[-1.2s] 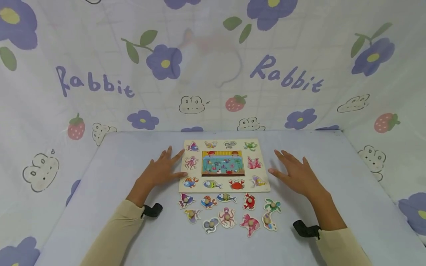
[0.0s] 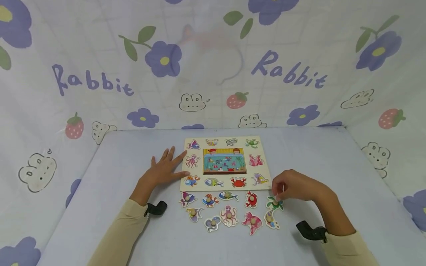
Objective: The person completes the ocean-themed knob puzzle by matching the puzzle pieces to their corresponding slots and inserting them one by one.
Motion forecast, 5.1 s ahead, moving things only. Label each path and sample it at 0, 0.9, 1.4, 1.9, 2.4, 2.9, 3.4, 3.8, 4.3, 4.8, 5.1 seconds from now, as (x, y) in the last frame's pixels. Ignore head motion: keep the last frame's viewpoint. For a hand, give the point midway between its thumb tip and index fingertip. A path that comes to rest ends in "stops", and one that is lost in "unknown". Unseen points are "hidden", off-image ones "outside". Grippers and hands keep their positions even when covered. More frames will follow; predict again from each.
green turtle puzzle piece: (275, 203) (275, 202) (277, 202) (279, 200) (284, 197) (281, 185) (273, 165) (265, 152) (254, 143) stops
right hand: (273, 192) (273, 196) (275, 195) (278, 193) (281, 190) (280, 182) (272, 164) (266, 151) (256, 143) (252, 142) (252, 142)

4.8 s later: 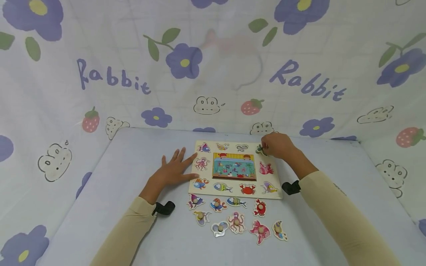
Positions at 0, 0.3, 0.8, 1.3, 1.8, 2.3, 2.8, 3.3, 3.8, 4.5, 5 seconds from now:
right hand: (263, 149) (263, 149) (262, 149) (262, 150) (261, 150) (266, 151) (267, 168) (262, 186) (260, 198) (260, 202) (259, 202)

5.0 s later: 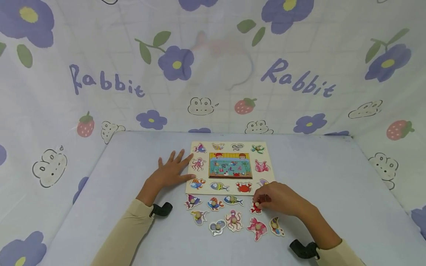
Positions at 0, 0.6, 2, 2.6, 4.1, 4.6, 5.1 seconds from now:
red crab puzzle piece: (256, 208) (256, 207) (250, 191) (244, 187) stops
right hand: (255, 200) (255, 200) (252, 187) (247, 183) (245, 184) (260, 188) (271, 208)

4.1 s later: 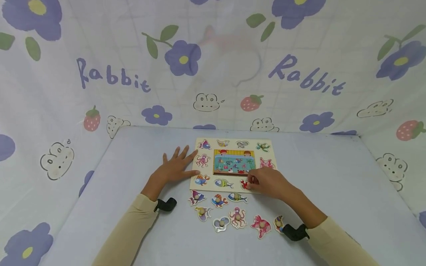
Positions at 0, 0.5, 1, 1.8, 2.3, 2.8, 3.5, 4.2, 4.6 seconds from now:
yellowish spotted shell puzzle piece: (280, 224) (280, 224) (280, 224) (280, 224) (275, 208) (274, 207) (273, 204) (257, 181) (248, 169)
right hand: (249, 182) (264, 186) (276, 207) (277, 218) (277, 206) (274, 205) (273, 201) (259, 182) (250, 168)

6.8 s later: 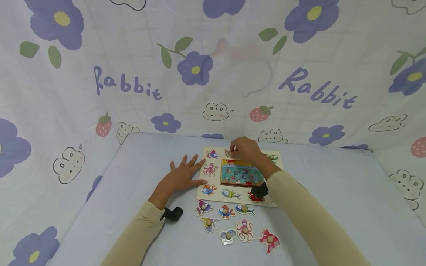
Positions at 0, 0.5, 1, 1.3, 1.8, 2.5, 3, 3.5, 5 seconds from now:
right hand: (233, 153) (232, 153) (231, 153) (232, 153) (238, 150) (249, 167) (258, 187) (265, 207) (268, 230)

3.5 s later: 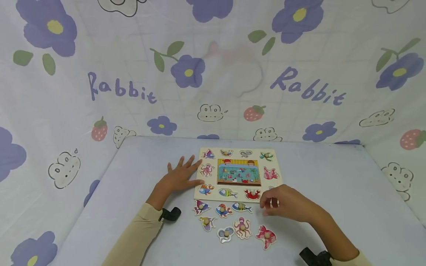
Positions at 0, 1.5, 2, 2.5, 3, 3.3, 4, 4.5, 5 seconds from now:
pink fish puzzle piece: (266, 236) (266, 235) (266, 231) (266, 230) (264, 222) (264, 213) (266, 198) (272, 188) (273, 179)
right hand: (261, 205) (264, 227) (263, 221) (263, 220) (264, 214) (263, 208) (266, 195) (271, 186) (273, 176)

